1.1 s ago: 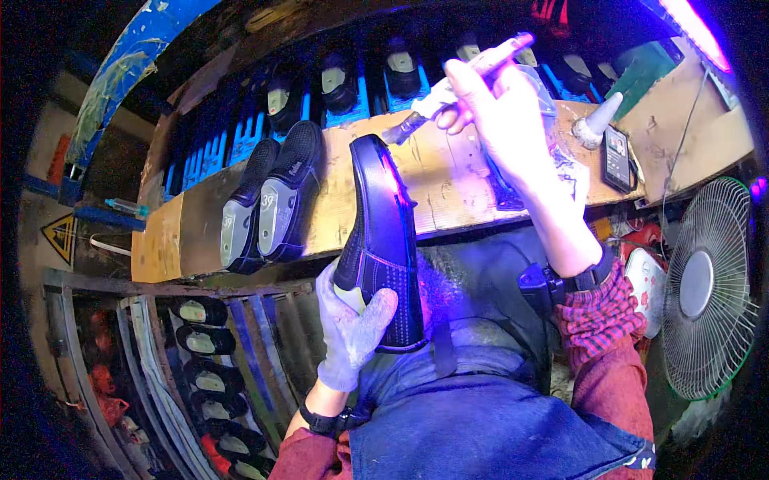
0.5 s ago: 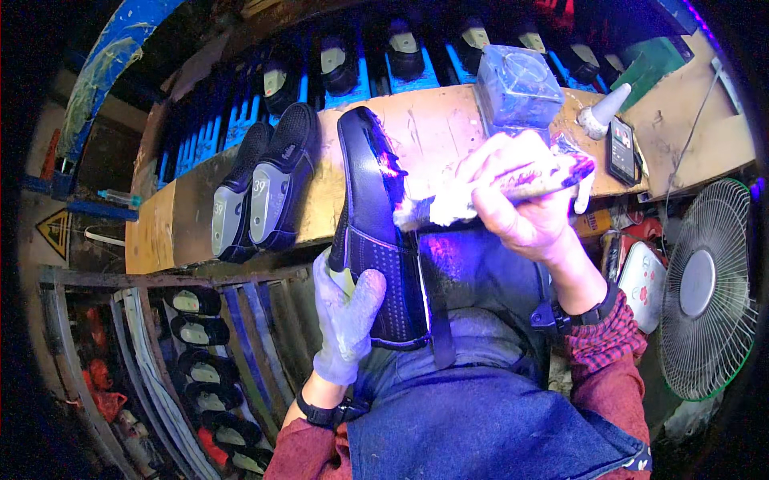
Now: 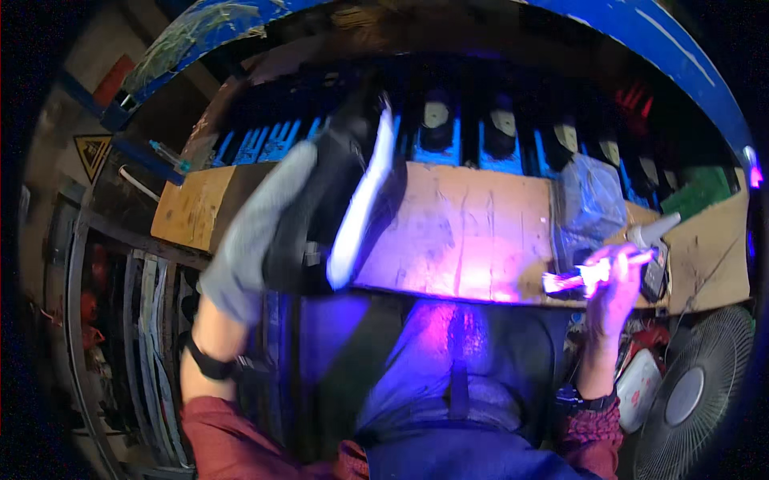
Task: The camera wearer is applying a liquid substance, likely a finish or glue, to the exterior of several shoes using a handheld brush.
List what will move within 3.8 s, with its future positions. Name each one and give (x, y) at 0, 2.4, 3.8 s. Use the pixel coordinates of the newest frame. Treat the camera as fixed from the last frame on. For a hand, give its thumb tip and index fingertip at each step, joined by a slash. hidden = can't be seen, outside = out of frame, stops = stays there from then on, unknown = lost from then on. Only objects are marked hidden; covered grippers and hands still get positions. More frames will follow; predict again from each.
brush with cloth-wrapped handle: (595, 272) (500, 262) (569, 417)
black slip-on shoe: (336, 198) (343, 131) (343, 131)
left hand: (302, 159)/(341, 159) (426, 364)/(428, 326) (435, 319)/(442, 283)
right hand: (622, 253)/(615, 255) (493, 251)/(496, 258) (556, 433)/(559, 409)

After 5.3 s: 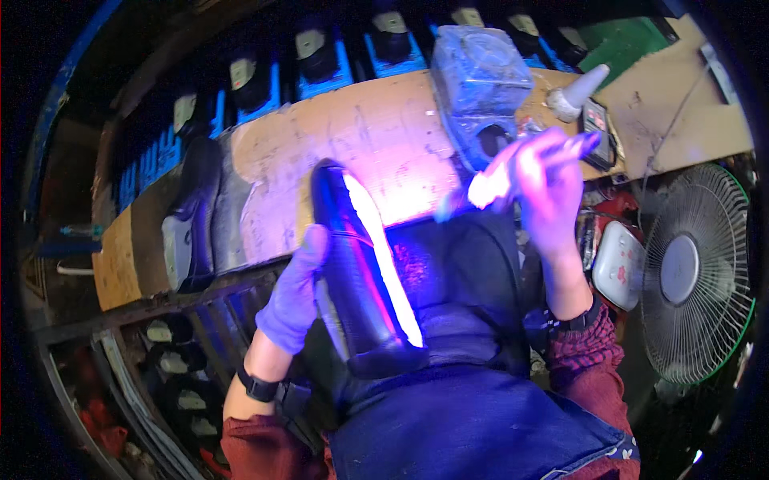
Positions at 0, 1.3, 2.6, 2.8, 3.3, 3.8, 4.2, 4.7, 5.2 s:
brush with cloth-wrapped handle: (514, 175) (407, 203) (325, 146) (414, 149) (484, 120) (498, 117) (532, 134) (527, 147) (495, 183)
black slip-on shoe: (363, 274) (352, 254) (278, 262) (245, 262) (119, 124) (155, 132) (172, 129) stops
black slip-on shoe: (192, 216) (192, 216) (192, 216) (192, 216) (192, 216) (192, 216) (203, 206) (219, 172) (359, 281)
left hand: (309, 234)/(349, 233) (336, 258)/(376, 245) (259, 258)/(309, 236) (212, 256)/(279, 225) (144, 113)/(124, 135) (172, 112)/(154, 115) (219, 218)/(185, 173) (238, 183)/(173, 134) (368, 303)/(336, 256)
right hand: (515, 156)/(512, 161) (384, 206)/(407, 208) (427, 208)/(429, 175) (474, 216)/(476, 195) (493, 127)/(500, 107) (506, 119)/(510, 103) (526, 132)/(527, 128) (518, 148)/(519, 134) (512, 162)/(509, 166)

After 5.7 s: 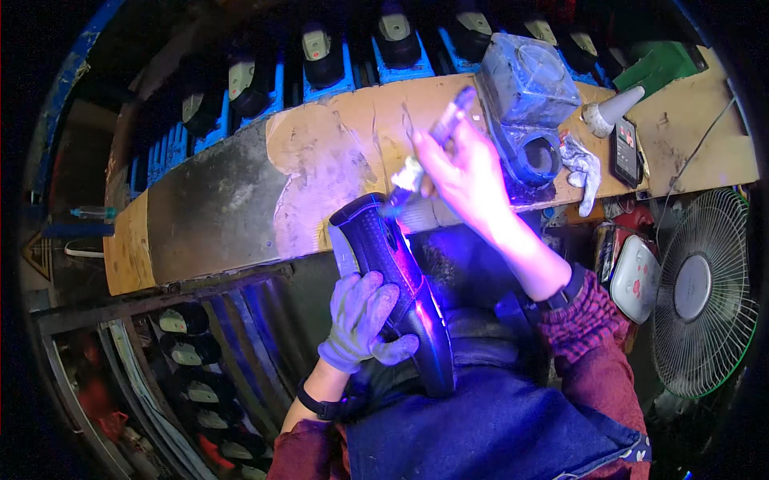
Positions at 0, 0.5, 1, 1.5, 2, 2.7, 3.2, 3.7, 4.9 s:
brush with cloth-wrapped handle: (427, 150) (459, 214) (547, 311) (615, 394) (550, 195) (518, 245) (594, 166) (419, 116) (418, 398)
black slip-on shoe: (396, 288) (400, 292) (403, 294) (384, 278) (414, 293) (402, 271) (398, 255) (406, 253) hidden
left hand: (415, 341)/(392, 288) (417, 333)/(389, 281) (382, 280)/(366, 242) (405, 303)/(355, 225) (435, 360)/(414, 267) (383, 275)/(396, 249) (363, 263)/(403, 251) (384, 260)/(408, 243) (352, 265)/(372, 245)
right hand: (415, 141)/(428, 150) (441, 203)/(448, 207) (513, 316)/(522, 312) (575, 439)/(609, 371) (555, 170)/(552, 168) (510, 237)/(512, 238) (591, 160)/(589, 160) (408, 110)/(425, 113) (529, 377)/(527, 320)

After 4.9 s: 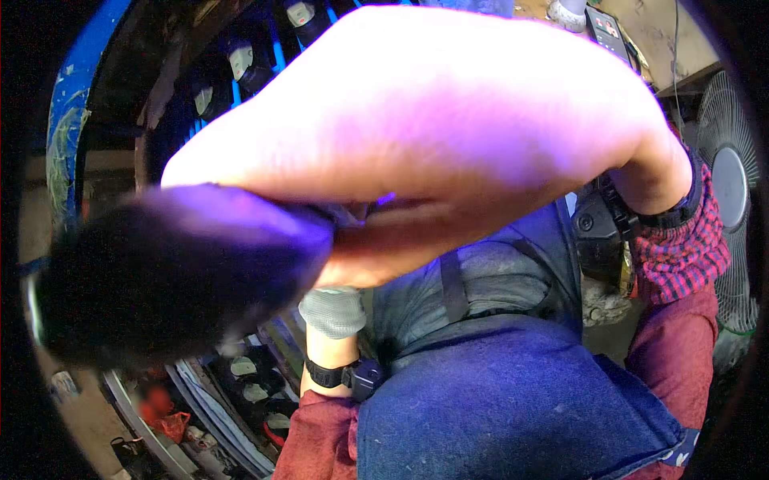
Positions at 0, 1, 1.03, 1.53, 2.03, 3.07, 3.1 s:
brush with cloth-wrapped handle: (240, 246) (346, 93) (344, 68) (329, 17) (383, 122) (563, 33) (556, 33)
black slip-on shoe: hidden (343, 200) (340, 200) (331, 183) (307, 178) (178, 125) (180, 128)
left hand: (339, 210)/(342, 182) (311, 218)/(344, 198) (300, 223)/(337, 201) (327, 209)/(310, 201) (300, 199)/(293, 194) (187, 116)/(179, 115) (198, 128)/(189, 126)
right hand: (422, 248)/(412, 176) (336, 75)/(350, 75) (331, 59)/(344, 66) (320, 8)/(330, 9) (365, 127)/(386, 133) (565, 23)/(563, 23) (556, 20)/(557, 22)

